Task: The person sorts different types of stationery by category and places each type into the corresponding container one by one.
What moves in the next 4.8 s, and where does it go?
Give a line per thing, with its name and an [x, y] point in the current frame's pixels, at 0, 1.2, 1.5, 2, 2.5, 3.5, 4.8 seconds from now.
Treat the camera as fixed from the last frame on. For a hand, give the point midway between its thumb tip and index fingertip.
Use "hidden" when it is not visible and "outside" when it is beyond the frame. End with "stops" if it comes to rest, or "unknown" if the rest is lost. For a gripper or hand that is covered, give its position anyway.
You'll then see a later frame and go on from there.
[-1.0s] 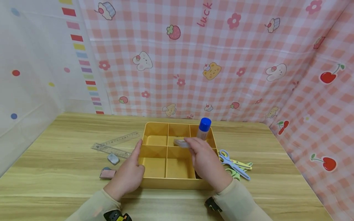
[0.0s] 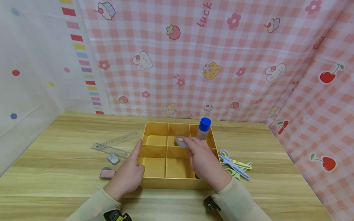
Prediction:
right hand: [183, 144] [184, 143] [187, 142] [189, 142] [193, 141] [201, 143] [215, 139]

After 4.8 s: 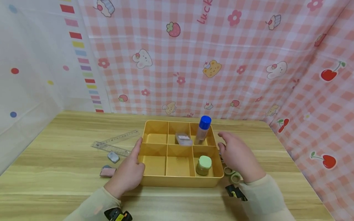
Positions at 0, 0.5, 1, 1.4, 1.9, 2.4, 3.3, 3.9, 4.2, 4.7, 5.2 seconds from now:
right hand: [216, 138] [218, 147] [220, 155] [220, 158] [220, 159] [221, 160] [225, 157] stops

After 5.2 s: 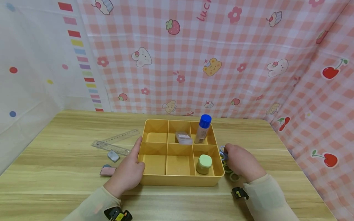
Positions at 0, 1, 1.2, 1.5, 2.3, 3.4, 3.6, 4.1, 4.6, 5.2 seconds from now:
light blue scissors: [224, 153] [224, 151] [224, 150] [228, 145] [228, 139] [216, 135] [214, 134] [194, 146] [174, 156] [169, 159]
right hand: [224, 154] [223, 153] [222, 151] [225, 147] [227, 139] [212, 134] [209, 135] [191, 144] [173, 154] [169, 157]

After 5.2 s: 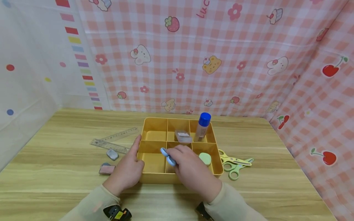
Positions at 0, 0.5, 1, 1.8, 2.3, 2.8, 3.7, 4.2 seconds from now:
right hand: [168, 155] [169, 154] [170, 153] [171, 153] [185, 147] [211, 138] [232, 141] [233, 150]

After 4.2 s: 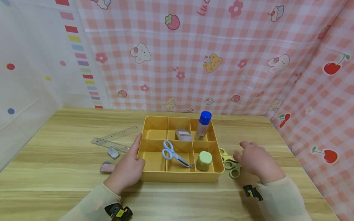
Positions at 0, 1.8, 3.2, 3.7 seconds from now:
right hand: [234, 148] [234, 157] stops

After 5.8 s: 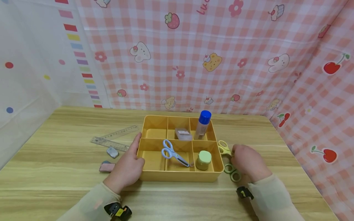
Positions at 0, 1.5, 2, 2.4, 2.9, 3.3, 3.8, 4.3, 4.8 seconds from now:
yellow scissors: hidden [202, 138] [185, 144] [177, 150] [175, 152] [173, 153] [172, 154] stops

